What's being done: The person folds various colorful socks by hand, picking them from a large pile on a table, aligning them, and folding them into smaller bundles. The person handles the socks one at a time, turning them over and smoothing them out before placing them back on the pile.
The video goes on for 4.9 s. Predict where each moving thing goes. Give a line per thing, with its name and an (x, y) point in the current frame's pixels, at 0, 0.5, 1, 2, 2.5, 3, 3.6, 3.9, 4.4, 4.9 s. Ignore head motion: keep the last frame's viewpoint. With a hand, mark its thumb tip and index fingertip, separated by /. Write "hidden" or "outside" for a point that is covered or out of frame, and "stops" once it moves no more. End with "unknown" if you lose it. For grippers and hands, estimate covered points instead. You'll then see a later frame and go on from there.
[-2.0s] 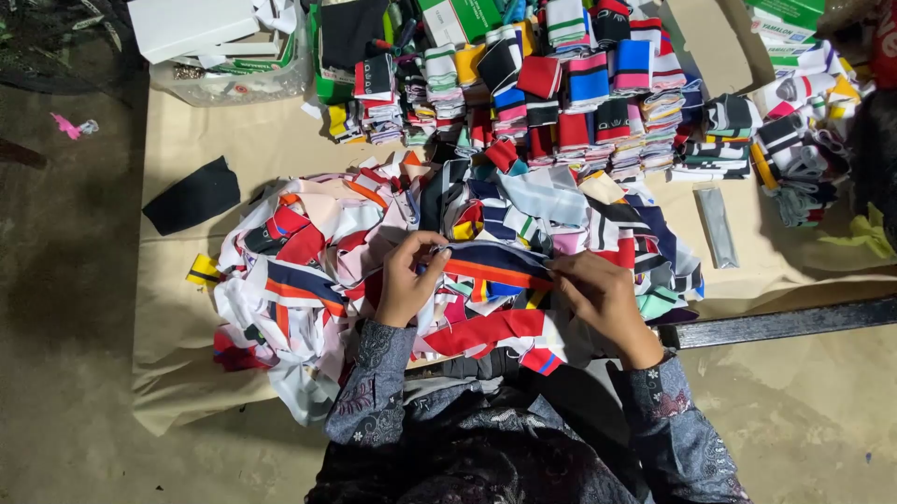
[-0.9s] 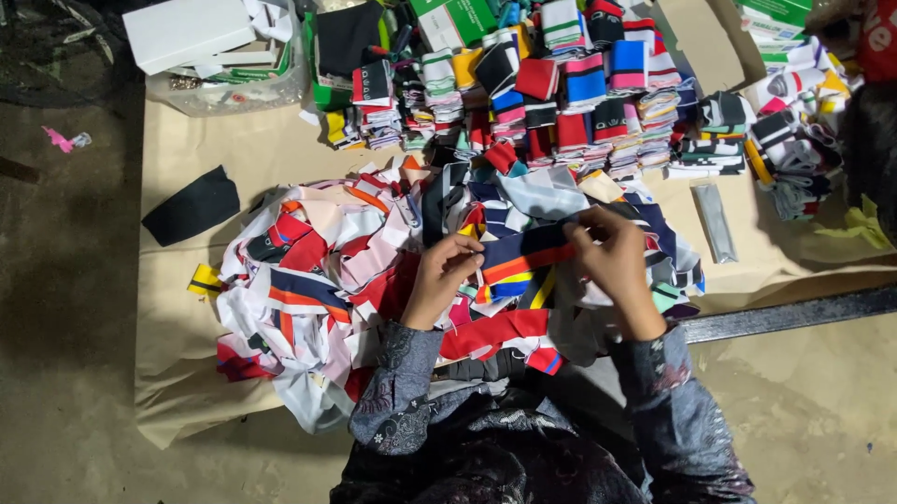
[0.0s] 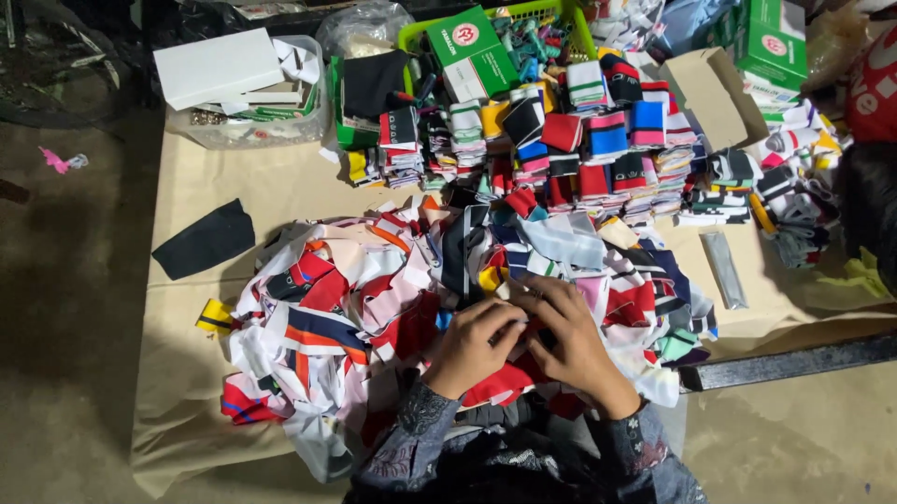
navy fabric strip with orange stripe: (510, 301) (537, 312) (538, 311) (559, 311) (543, 324) (541, 323) (543, 324) (542, 323) (543, 321) (542, 310)
left hand: (522, 323)/(529, 317) (532, 316)/(541, 311) (527, 322)/(538, 309) (553, 329)/(553, 333) (536, 323)/(536, 313) (529, 312)/(533, 316) (550, 331)/(552, 320) (545, 329)/(549, 319) (555, 320)/(550, 324) (541, 310)/(541, 314)
right hand: (526, 332)/(511, 301) (559, 314)/(547, 301) (566, 319)/(549, 302) (574, 323)/(567, 304) (558, 334)/(547, 329) (562, 335)/(553, 332) (558, 315)/(552, 308) (559, 310)/(554, 312) (569, 306)/(554, 328) (555, 307)/(540, 321)

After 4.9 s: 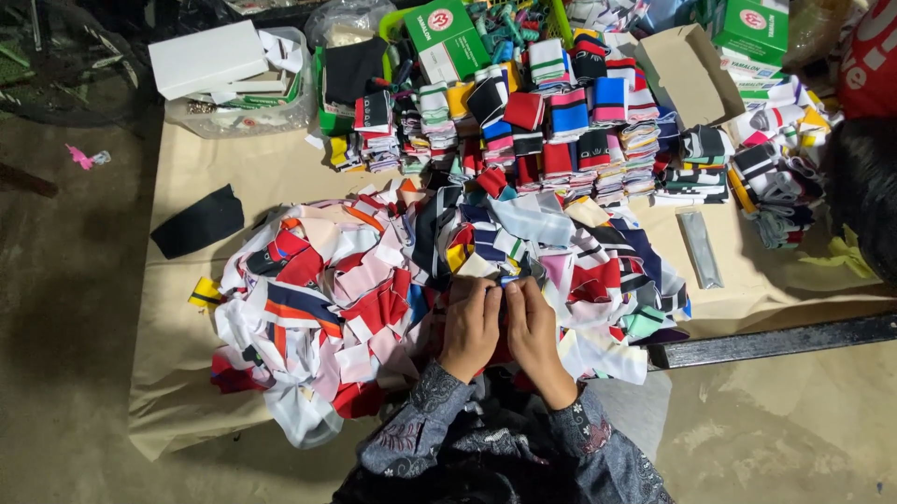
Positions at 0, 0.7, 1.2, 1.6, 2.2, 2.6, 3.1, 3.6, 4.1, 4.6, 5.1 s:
navy fabric strip with orange stripe: (502, 286) (466, 286) (449, 272) (400, 231) (312, 151) (334, 140) (341, 147) stops
left hand: (497, 284)/(500, 289) (447, 267)/(455, 288) (444, 270)/(448, 275) (397, 243)/(392, 231) (312, 149)/(310, 152) (331, 133)/(326, 134) (339, 142)/(328, 133) (335, 145)/(328, 140) (334, 143)/(326, 148) (357, 167)/(326, 138) (353, 171)/(324, 129)
right hand: (516, 284)/(503, 298) (481, 274)/(473, 297) (467, 258)/(465, 288) (425, 222)/(412, 239) (440, 213)/(448, 212) (454, 206)/(452, 214) stops

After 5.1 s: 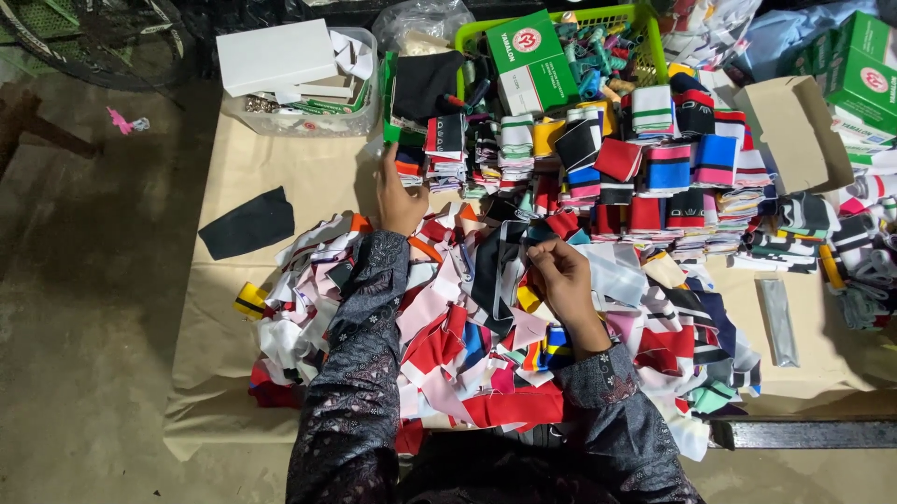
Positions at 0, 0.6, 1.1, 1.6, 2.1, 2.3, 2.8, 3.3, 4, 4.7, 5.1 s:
left hand: (417, 187)/(395, 142) (408, 165)/(402, 147) (480, 346)/(480, 335) (478, 350)/(474, 338) (477, 336)/(478, 324) (442, 261)/(463, 265) (442, 249)/(460, 261) (539, 341)/(523, 309) (620, 474)/(630, 377) (594, 363)/(588, 349) (568, 232)/(557, 250)
right hand: (532, 251)/(528, 256) (535, 248)/(532, 256) (509, 266)/(509, 263) (587, 335)/(594, 312) (569, 347)/(572, 343) (597, 348)/(565, 363) (598, 323)/(596, 337) (641, 303)/(626, 284) (548, 379)/(551, 324) (603, 364)/(609, 349) (637, 369)/(642, 338)

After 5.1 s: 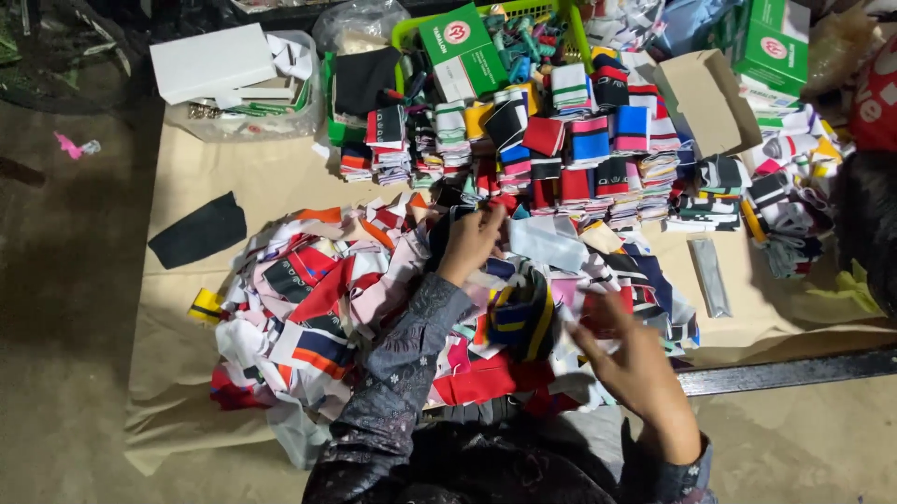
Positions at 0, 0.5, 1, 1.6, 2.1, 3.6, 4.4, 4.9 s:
red fabric strip with white edge: (503, 204) (492, 212) (473, 271) (505, 308) (519, 339) (488, 286) (504, 284) (499, 289)
left hand: (514, 210)/(507, 229) (496, 221)/(497, 218) (469, 332)/(469, 334) (520, 392)/(523, 385) (509, 299)/(530, 301) (393, 264)/(391, 261) (410, 280)/(401, 281) (494, 294)/(482, 282)
right hand: (578, 330)/(582, 301) (547, 298)/(539, 287) (544, 301)/(536, 296) (528, 337)/(524, 348) (539, 361)/(533, 362) (569, 310)/(573, 313) (597, 272)/(600, 269) (503, 288)/(510, 279)

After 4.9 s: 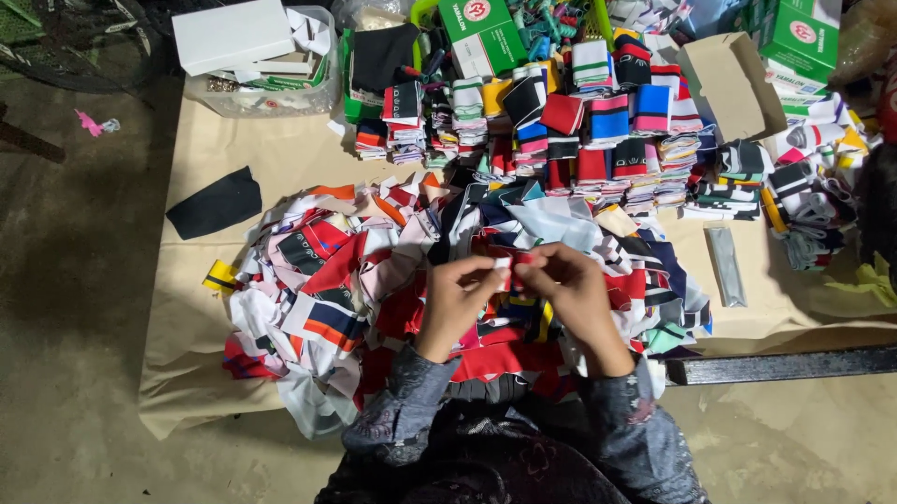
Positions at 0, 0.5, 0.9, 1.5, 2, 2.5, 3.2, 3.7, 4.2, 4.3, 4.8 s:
red fabric strip with white edge: (513, 266) (505, 271) (503, 276) (526, 304) (497, 308) (478, 304) (490, 298) (511, 306) (503, 300) (500, 299) (505, 318)
left hand: (508, 271)/(496, 260) (501, 270)/(491, 263) (503, 280)/(495, 269) (513, 291)/(530, 275) (469, 292)/(473, 285) (433, 299)/(432, 294) (444, 292)/(443, 289) (501, 305)/(507, 299) (506, 316)/(504, 288) (504, 317)/(495, 284) (498, 325)/(506, 306)
right hand: (517, 266)/(524, 257) (500, 274)/(505, 265) (523, 285)/(510, 276) (522, 320)/(520, 289) (508, 315)/(503, 311) (511, 301)/(506, 300) (524, 304)/(523, 298) (506, 310)/(516, 298) (504, 299)/(509, 295) (505, 300)/(508, 297) (525, 317)/(518, 310)

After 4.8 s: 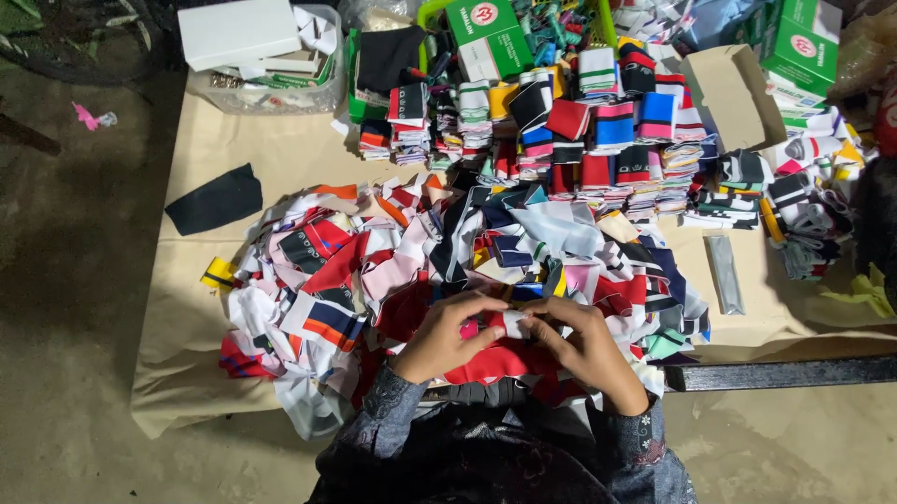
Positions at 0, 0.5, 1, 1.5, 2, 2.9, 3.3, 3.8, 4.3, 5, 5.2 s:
red fabric strip with white edge: (506, 323) (521, 308) (509, 322) (513, 329) (511, 333) (534, 310) (534, 313) (528, 311) (521, 303) (519, 296) (519, 294)
left hand: (499, 330)/(507, 311) (514, 310)/(522, 296) (512, 323)/(526, 312) (524, 332)/(526, 309) (516, 335)/(519, 317) (504, 313)/(501, 289) (520, 318)/(513, 284) (525, 313)/(521, 306) (514, 305)/(511, 297) (513, 300)/(501, 288) (510, 301)/(498, 288)
right hand: (527, 322)/(520, 315) (536, 323)/(534, 292) (521, 334)/(517, 317) (514, 343)/(505, 323) (509, 345)/(491, 329) (527, 303)/(519, 292) (526, 304)/(519, 294) (526, 302)/(516, 282) (523, 304)/(527, 289) (533, 299)/(520, 288) (521, 304)/(520, 289)

